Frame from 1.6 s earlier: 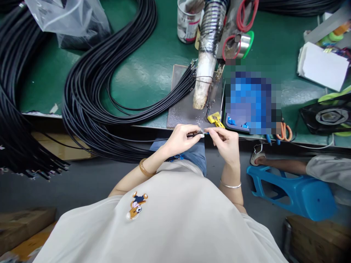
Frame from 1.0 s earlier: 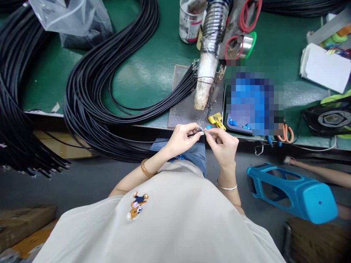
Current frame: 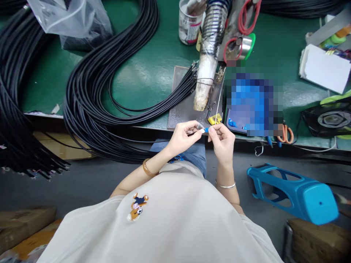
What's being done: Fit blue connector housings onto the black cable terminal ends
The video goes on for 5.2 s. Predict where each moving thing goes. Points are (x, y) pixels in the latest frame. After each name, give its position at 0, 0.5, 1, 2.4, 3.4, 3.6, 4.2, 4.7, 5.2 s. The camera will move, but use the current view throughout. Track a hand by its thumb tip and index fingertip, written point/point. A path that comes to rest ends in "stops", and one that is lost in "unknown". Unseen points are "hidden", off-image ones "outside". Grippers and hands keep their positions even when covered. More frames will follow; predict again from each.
black cable with terminal end: (191, 131) (192, 128) (193, 124) (193, 126) (191, 132) (192, 132) (190, 131) (191, 127) (193, 124)
blue connector housing: (207, 131) (206, 125) (209, 122) (208, 125) (209, 126) (209, 127) (208, 129) (207, 123) (209, 120)
thin metal pick: (219, 104) (224, 108) (223, 99) (222, 99) (224, 106) (223, 102) (223, 115) (223, 106) (223, 99)
left hand: (204, 131)/(199, 136) (205, 125)/(198, 130) (206, 122)/(201, 126) (205, 127)/(201, 129) (203, 132)/(201, 134) (203, 133)/(202, 135) (207, 133)/(203, 134) (204, 126)/(201, 130) (208, 123)/(204, 124)
right hand: (209, 127)/(208, 133) (216, 129)/(216, 129) (210, 128)/(210, 131) (209, 129)/(210, 131) (219, 128)/(217, 132) (209, 129)/(209, 131) (226, 131)/(226, 127) (208, 130)/(208, 132) (210, 127)/(210, 129)

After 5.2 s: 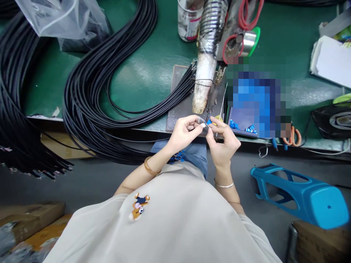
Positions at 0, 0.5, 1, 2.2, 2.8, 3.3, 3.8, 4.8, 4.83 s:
black cable with terminal end: (192, 126) (191, 127) (192, 126) (190, 133) (193, 129) (193, 130) (194, 128) (190, 148) (189, 148)
blue connector housing: (208, 123) (208, 123) (207, 123) (206, 127) (207, 122) (207, 124) (208, 121) (203, 147) (203, 148)
thin metal pick: (224, 101) (223, 100) (224, 101) (224, 104) (224, 98) (224, 100) (224, 99) (248, 145) (250, 147)
left hand: (207, 126)/(204, 127) (209, 127)/(203, 128) (211, 126)/(203, 128) (200, 131)/(201, 133) (201, 126)/(201, 130) (201, 128)/(200, 132) (202, 126)/(200, 131) (200, 151)/(198, 153) (200, 151)/(198, 152)

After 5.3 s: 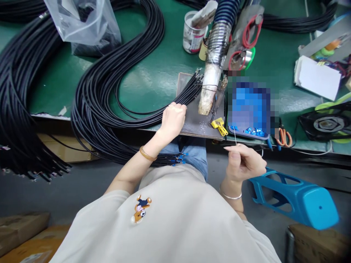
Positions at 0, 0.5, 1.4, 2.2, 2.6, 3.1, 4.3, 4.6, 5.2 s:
black cable with terminal end: hidden (177, 108) (161, 102) (152, 104) (173, 110) (187, 120) (196, 138) (196, 138) (196, 135)
blue connector housing: hidden hidden hidden hidden hidden (245, 121) (217, 130) (215, 130) (208, 134)
thin metal pick: (235, 136) (237, 136) hidden hidden hidden (246, 113) hidden hidden hidden
left hand: (181, 111)/(182, 112) (175, 111)/(176, 113) (166, 101)/(166, 103) (158, 90)/(156, 94) (178, 108)/(179, 101) (188, 120)/(188, 121) (211, 137)/(208, 141) (209, 137)/(208, 138) (210, 135)/(205, 137)
right hand: (232, 151)/(224, 149) (234, 149)/(226, 146) (257, 124)/(260, 125) (253, 124)/(255, 124) (255, 123)/(256, 124) (246, 122)/(248, 124) (220, 133)/(220, 134) (217, 135)/(218, 136) (209, 141)/(208, 140)

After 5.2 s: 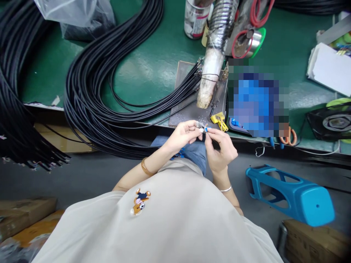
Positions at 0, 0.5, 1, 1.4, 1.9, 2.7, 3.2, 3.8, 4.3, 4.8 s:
thin metal pick: hidden (217, 115) (214, 114) (217, 110) (218, 109) (222, 106) (220, 106) (226, 110) (224, 109) (221, 107)
left hand: (208, 130)/(202, 132) (208, 136)/(202, 142) (212, 139)/(201, 146) (211, 137)/(202, 141) (211, 136)/(201, 141) (212, 140)/(203, 142) (212, 138)/(205, 137) (211, 133)/(201, 137) (211, 132)/(202, 137) (213, 129)/(204, 133)
right hand: (207, 137)/(205, 135) (213, 133)/(212, 129) (209, 135)/(208, 136) (211, 134)/(210, 134) (208, 136)/(207, 133) (208, 135)/(208, 135) (208, 135)/(207, 133) (214, 136)/(214, 137) (214, 134)/(214, 136) (214, 134)/(214, 133)

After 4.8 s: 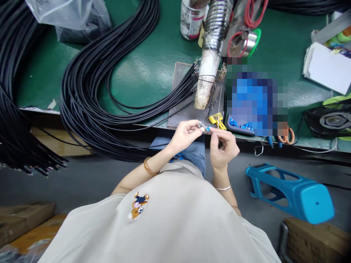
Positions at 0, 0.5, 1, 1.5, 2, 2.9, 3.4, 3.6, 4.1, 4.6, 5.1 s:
black cable with terminal end: (192, 129) (194, 124) (194, 120) (194, 120) (194, 121) (194, 120) (195, 119) (195, 120) (195, 119) (195, 121) (194, 127)
blue connector housing: (208, 129) (207, 122) (208, 120) (208, 120) (208, 119) (207, 120) (209, 119) (207, 121) (209, 120) (207, 122) (211, 128)
thin metal pick: (219, 108) (226, 103) (224, 99) (224, 99) (225, 100) (224, 98) (223, 96) (224, 98) (223, 97) (225, 102) (218, 109)
left hand: (211, 130)/(202, 134) (211, 124)/(200, 130) (211, 120)/(205, 125) (209, 121)/(204, 126) (208, 123)/(203, 127) (209, 123)/(202, 127) (210, 122)/(202, 126) (209, 124)/(201, 128) (214, 122)/(202, 127) (210, 124)/(201, 129) (209, 131)/(203, 133)
right hand: (213, 135)/(213, 134) (208, 131)/(208, 133) (210, 126)/(210, 129) (209, 128)/(209, 130) (209, 128)/(210, 131) (210, 128)/(212, 131) (211, 126)/(212, 129) (211, 127)/(212, 130) (210, 125)/(211, 127) (210, 127)/(209, 130) (217, 127)/(216, 128)

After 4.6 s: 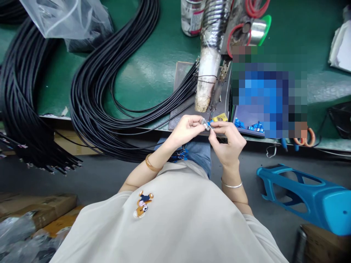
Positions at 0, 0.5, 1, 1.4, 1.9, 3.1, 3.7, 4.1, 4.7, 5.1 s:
black cable with terminal end: (196, 123) (195, 130) (193, 131) (194, 133) (194, 132) (196, 124) (196, 123) (196, 123) (196, 121) (197, 127)
blue connector housing: (208, 124) (213, 131) (211, 131) (210, 135) (211, 134) (212, 123) (212, 123) (212, 123) (212, 122) (212, 127)
thin metal pick: (228, 102) (220, 110) (219, 114) (228, 108) (227, 108) (230, 103) (230, 103) (231, 103) (230, 104) (229, 107)
left hand: (212, 127)/(202, 132) (211, 134)/(205, 136) (209, 135)/(203, 138) (209, 136)/(203, 140) (207, 135)/(203, 140) (208, 124)/(202, 131) (209, 125)/(204, 130) (215, 125)/(207, 129) (214, 124)/(207, 128) (212, 129)/(205, 135)
right hand: (212, 130)/(211, 134) (220, 130)/(219, 131) (213, 135)/(210, 135) (212, 131)/(215, 133) (218, 130)/(217, 131) (215, 131)/(215, 134) (215, 131)/(214, 134) (214, 131)/(215, 134) (215, 132)/(215, 135) (214, 132)/(212, 132)

